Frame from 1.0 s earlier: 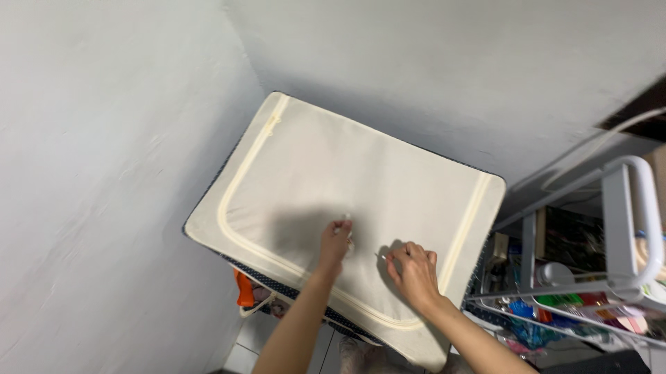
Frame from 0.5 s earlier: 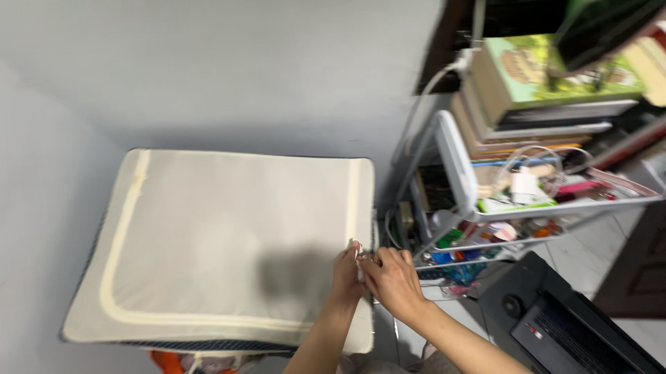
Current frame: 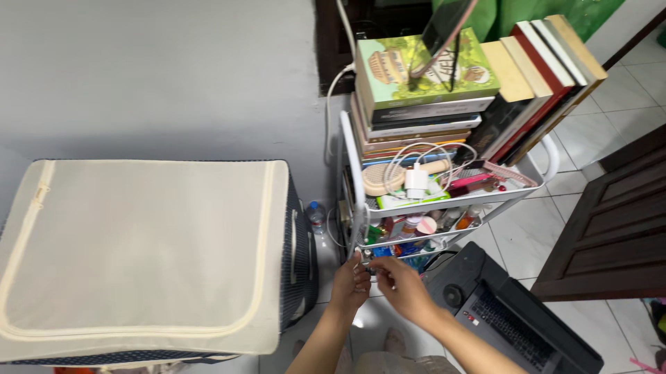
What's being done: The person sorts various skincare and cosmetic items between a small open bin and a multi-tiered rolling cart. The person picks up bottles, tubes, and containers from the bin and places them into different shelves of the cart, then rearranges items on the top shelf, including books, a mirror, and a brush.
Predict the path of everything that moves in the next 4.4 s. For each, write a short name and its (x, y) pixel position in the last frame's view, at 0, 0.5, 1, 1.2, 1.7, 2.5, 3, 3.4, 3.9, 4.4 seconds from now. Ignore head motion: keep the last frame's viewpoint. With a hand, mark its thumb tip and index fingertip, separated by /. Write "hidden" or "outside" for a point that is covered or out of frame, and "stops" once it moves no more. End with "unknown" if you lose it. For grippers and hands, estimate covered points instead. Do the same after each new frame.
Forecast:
crumpled white tissue: (359, 262) (375, 279) (378, 276) (373, 279) (369, 283) hidden hidden (443, 270) hidden hidden
small metal nail clipper: (367, 266) (461, 246) (434, 183) (398, 183) (386, 194) hidden hidden hidden hidden hidden
small white cap: hidden hidden hidden hidden hidden (429, 247) (530, 189) (516, 167) hidden hidden
left hand: (355, 251)/(355, 265) (364, 256)/(366, 264) (369, 253)/(369, 261) (363, 256)/(363, 264) (361, 257)/(361, 264) (420, 249)/(421, 259) (409, 238)/(411, 258) (435, 233)/(448, 240) (461, 216)/(470, 238) (519, 197)/(546, 201)
right hand: (375, 278)/(369, 270) (470, 239)/(465, 235) (447, 183)/(443, 175) (411, 184)/(404, 175) (394, 194)/(386, 190) (432, 255)/(426, 247) (533, 189)/(532, 186) (520, 165)/(522, 162) (521, 177)/(524, 174) (538, 232)/(530, 207)

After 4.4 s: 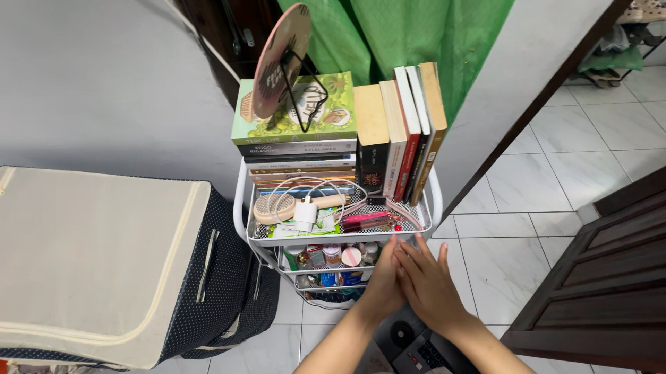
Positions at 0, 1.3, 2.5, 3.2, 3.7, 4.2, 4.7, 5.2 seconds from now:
left hand: (391, 236)/(419, 242) (140, 329)/(160, 314) (90, 290)/(85, 296) (104, 259)/(53, 258) (289, 230)/(273, 205) (292, 181)/(275, 148) (285, 174)/(267, 140) (284, 175)/(267, 141)
right hand: (400, 275)/(395, 249) (147, 343)/(160, 342) (235, 271)/(236, 249) (384, 264)/(384, 244) (392, 229)/(390, 207) (378, 180)/(381, 155) (380, 168)/(386, 141) (383, 168)/(388, 142)

